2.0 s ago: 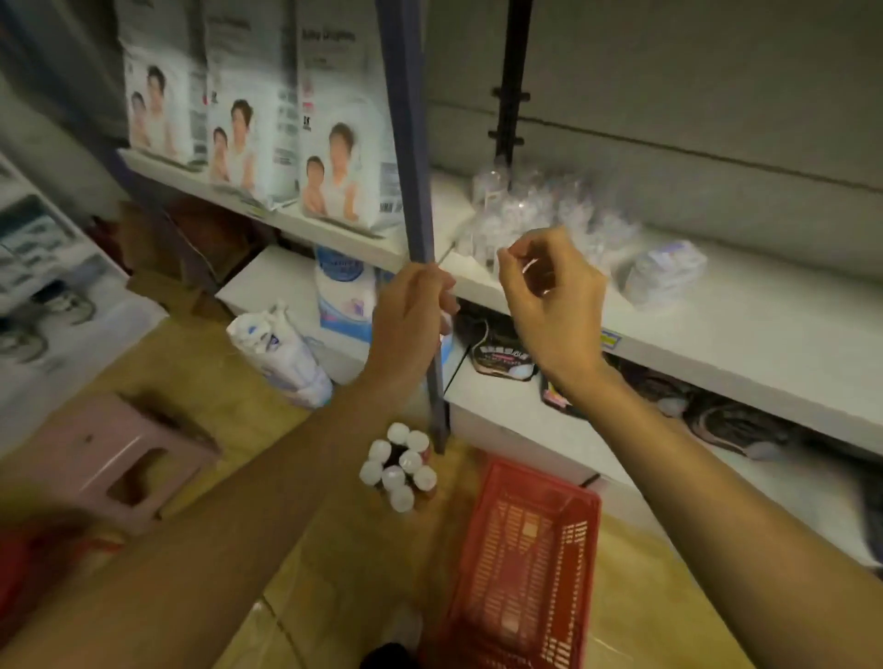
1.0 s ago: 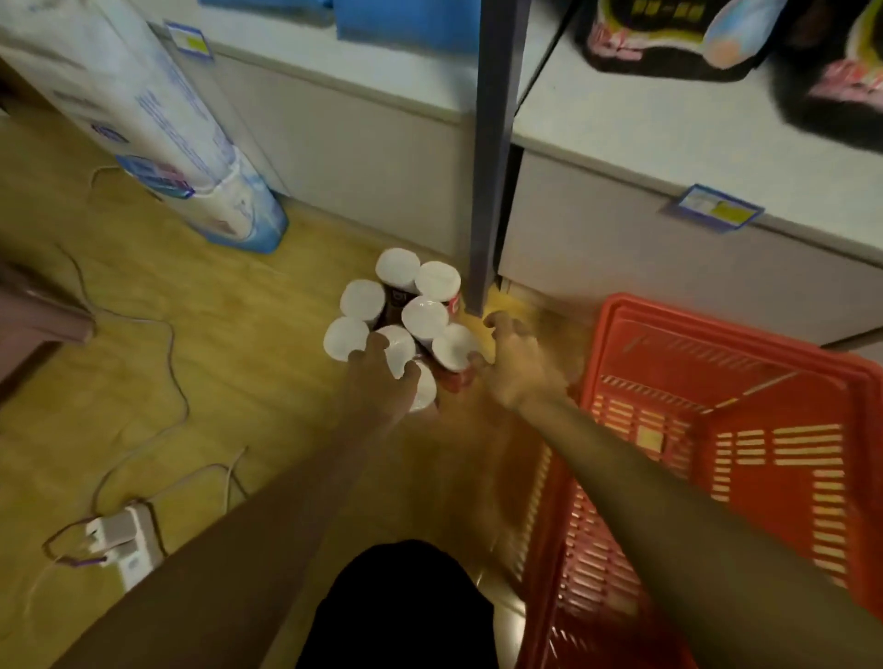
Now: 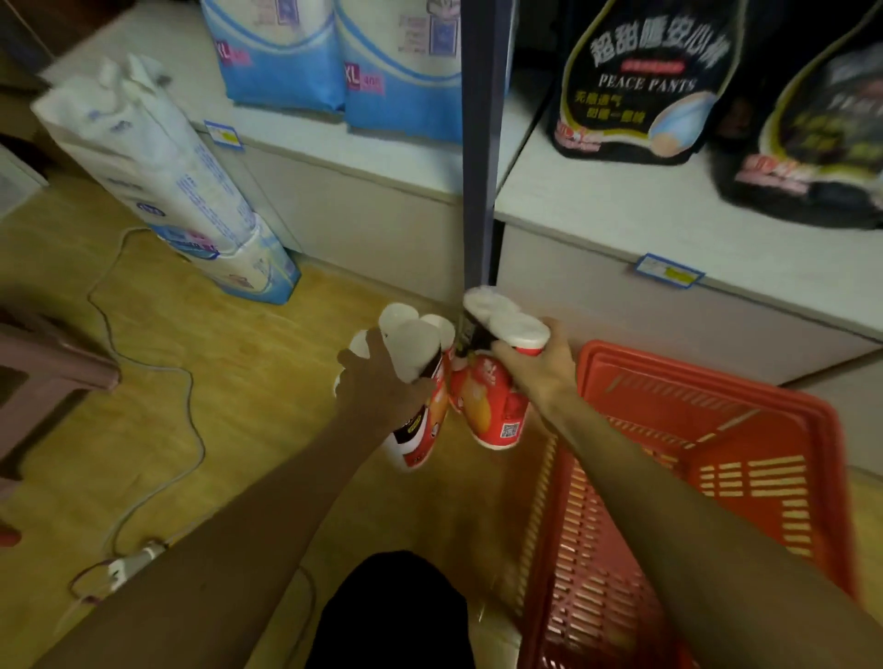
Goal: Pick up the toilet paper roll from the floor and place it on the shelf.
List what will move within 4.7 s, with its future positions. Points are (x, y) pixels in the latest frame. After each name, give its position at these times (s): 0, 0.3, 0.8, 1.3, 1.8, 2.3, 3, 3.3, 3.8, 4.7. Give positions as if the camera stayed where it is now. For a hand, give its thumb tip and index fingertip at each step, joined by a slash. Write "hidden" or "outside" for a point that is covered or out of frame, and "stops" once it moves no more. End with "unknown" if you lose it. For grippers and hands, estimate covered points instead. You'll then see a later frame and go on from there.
red and black toilet paper pack: (497, 372) (556, 317) hidden hidden hidden hidden hidden hidden hidden hidden
red and black toilet paper pack: (417, 397) (357, 253) hidden hidden hidden hidden hidden hidden hidden hidden
left hand: (433, 383)/(372, 336) (397, 262)/(358, 237) unknown
right hand: (488, 347)/(525, 324) (577, 255)/(634, 248) unknown

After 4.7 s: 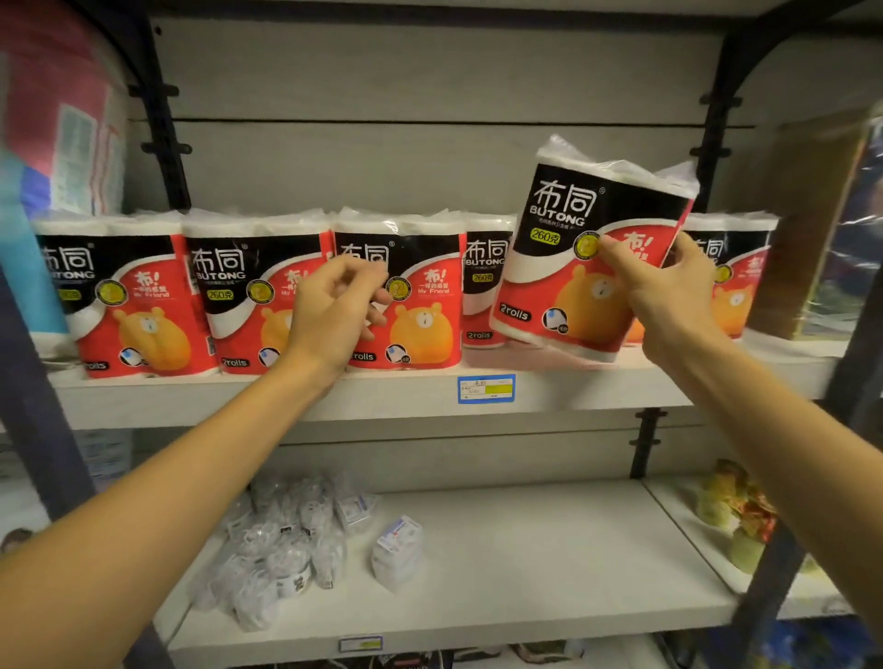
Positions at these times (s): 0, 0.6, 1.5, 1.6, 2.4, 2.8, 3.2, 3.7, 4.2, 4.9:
red and black toilet paper pack: (590, 254) (512, 285) (497, 274) stops
left hand: (380, 264)/(386, 277) (376, 276)/(386, 283) (438, 285)/(446, 296) (448, 291)/(454, 302) (414, 342)/(429, 361) (181, 475)/(202, 491) (24, 635)/(39, 647) outside outside outside
right hand: (597, 235)/(625, 230) (523, 277)/(546, 267) (541, 301)/(578, 263) (546, 316)/(586, 275) (497, 322)/(499, 336) (288, 435)/(296, 450) (114, 584)/(119, 600) outside outside outside

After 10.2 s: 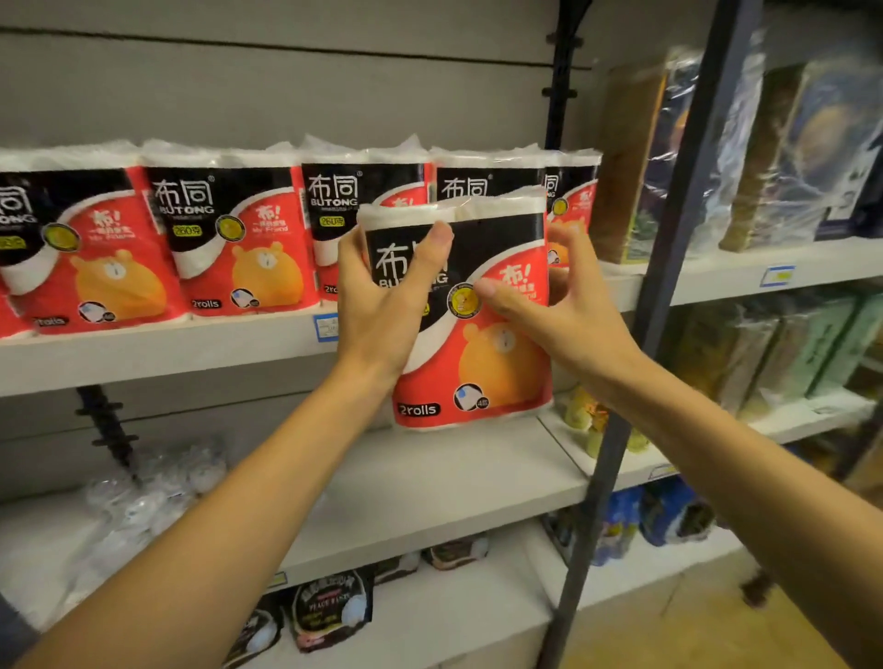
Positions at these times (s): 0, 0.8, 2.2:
red and black toilet paper pack: (462, 310) (633, 223) (580, 216)
left hand: (444, 226)/(393, 213) (539, 203)/(514, 207) (471, 228)/(473, 227)
right hand: (481, 282)/(528, 221) (645, 205)/(689, 172) (583, 221)/(609, 185)

